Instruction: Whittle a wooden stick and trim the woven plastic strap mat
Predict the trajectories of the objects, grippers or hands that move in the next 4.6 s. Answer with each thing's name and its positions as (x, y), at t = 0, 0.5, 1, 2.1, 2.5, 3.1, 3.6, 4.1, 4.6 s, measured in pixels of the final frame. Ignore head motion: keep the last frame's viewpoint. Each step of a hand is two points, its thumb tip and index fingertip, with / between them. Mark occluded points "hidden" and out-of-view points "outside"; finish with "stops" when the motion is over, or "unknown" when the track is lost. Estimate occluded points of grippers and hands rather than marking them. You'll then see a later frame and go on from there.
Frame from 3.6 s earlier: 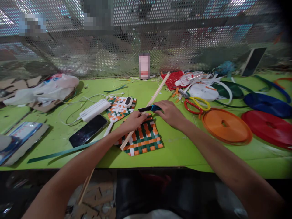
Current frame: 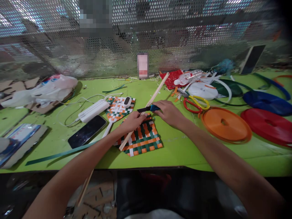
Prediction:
blue utility knife: (153, 108) (153, 108) (153, 108) (165, 105) (177, 93) (169, 96) (160, 108) (158, 113) (157, 114)
left hand: (148, 114)/(141, 121) (148, 114)/(141, 121) (148, 114)/(141, 122) (140, 113)/(137, 119) (139, 112)/(136, 118) (140, 117)/(137, 119) (139, 113)/(136, 116) (137, 111)/(135, 116) (136, 113)/(136, 115)
right hand: (155, 111)/(151, 106) (155, 111)/(151, 106) (155, 111)/(151, 106) (162, 102)/(164, 106) (177, 84)/(172, 90) (165, 93)/(166, 96) (156, 105)/(158, 109) (154, 110)/(156, 113) (153, 111)/(155, 115)

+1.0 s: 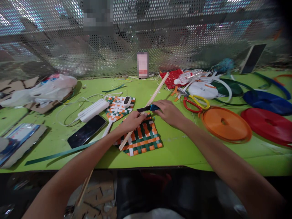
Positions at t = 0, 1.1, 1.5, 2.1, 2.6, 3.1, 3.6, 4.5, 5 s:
blue utility knife: (153, 108) (165, 105) (177, 93) (169, 95) (160, 108) (158, 113) (157, 114) stops
left hand: (148, 114)/(141, 121) (140, 113)/(137, 119) (139, 112)/(136, 118) (140, 117)/(137, 119) (139, 113)/(136, 116) stops
right hand: (155, 110)/(151, 105) (162, 102)/(164, 106) (177, 84)/(172, 90) (165, 93)/(166, 95) (156, 105)/(158, 109) (154, 110)/(156, 113) (153, 111)/(155, 115) (152, 111)/(156, 116) (154, 111)/(157, 118)

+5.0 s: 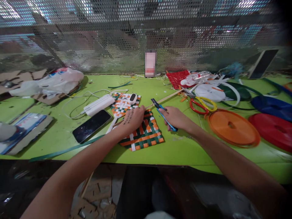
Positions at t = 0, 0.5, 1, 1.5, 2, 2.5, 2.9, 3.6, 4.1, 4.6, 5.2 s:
long pale wooden stick: (149, 108) (148, 108) (147, 108) (147, 109) (147, 108) (148, 102) (143, 107) stops
blue utility knife: (163, 114) (164, 114) (161, 113) (163, 115) (160, 118) (165, 97) (162, 101) (158, 107) (156, 108) (156, 109) (163, 108)
right hand: (160, 110)/(163, 117) (160, 109)/(163, 115) (158, 108)/(161, 116) (159, 109)/(162, 117) (156, 112)/(161, 120) (165, 103)/(164, 101) (163, 105)/(161, 106) (157, 110)/(156, 104) (157, 112)/(156, 106) (157, 113)/(156, 107) (165, 113)/(170, 116)

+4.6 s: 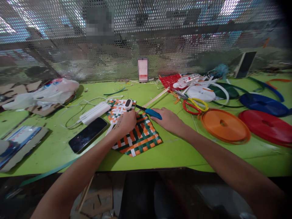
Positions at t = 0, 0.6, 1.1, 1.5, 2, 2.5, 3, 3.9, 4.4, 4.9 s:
long pale wooden stick: (139, 111) (141, 110) (141, 109) (143, 101) (145, 104) (145, 103) (145, 104) stops
blue utility knife: (151, 113) (158, 112) (188, 102) (153, 100) (157, 105) (157, 104) (157, 104) (156, 104) (166, 96) (157, 104)
left hand: (136, 112)/(134, 117) (136, 113)/(134, 117) (137, 112)/(135, 116) (138, 109)/(140, 115) stops
right hand: (152, 117)/(151, 111) (160, 116)/(165, 119) (188, 110)/(191, 109) (156, 106)/(158, 105) (163, 110)/(162, 108) (163, 108)/(162, 108) (163, 108)/(162, 109) (163, 108)/(162, 108) (172, 102)/(172, 103) (164, 109)/(164, 109)

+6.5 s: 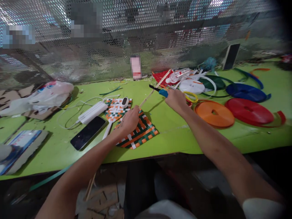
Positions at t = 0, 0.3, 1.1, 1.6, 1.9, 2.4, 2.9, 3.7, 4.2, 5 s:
long pale wooden stick: (142, 104) (142, 105) (140, 104) (142, 104) (142, 103) (141, 95) (141, 94) (141, 93) (140, 96) (140, 97)
blue utility knife: (162, 92) (166, 90) (171, 86) (180, 82) (190, 78) (167, 88) (160, 90) (152, 96) stops
left hand: (137, 110)/(138, 113) (136, 111)/(137, 113) (132, 115)/(136, 113) (133, 114)/(136, 112) (133, 114)/(137, 112) (133, 106)/(136, 109) unknown
right hand: (166, 97)/(166, 97) (168, 95)/(169, 95) (176, 93)/(178, 92) (181, 89)/(184, 88) (194, 86)/(196, 86) (165, 92)/(168, 90) (156, 93)/(161, 92) (149, 99)/(156, 98) (149, 99)/(157, 97) (152, 96)/(159, 96)

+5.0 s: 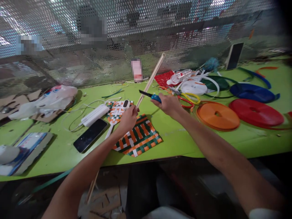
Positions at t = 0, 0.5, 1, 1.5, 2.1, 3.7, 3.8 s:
blue utility knife: (154, 97) (153, 98) (154, 96) (170, 84) (151, 100) (173, 84) (184, 81)
right hand: (152, 98)/(159, 98) (151, 100)/(159, 98) (151, 98)/(160, 95) (167, 87)/(174, 89) (148, 102)/(156, 103) (172, 85)/(180, 86) (181, 81)/(189, 84)

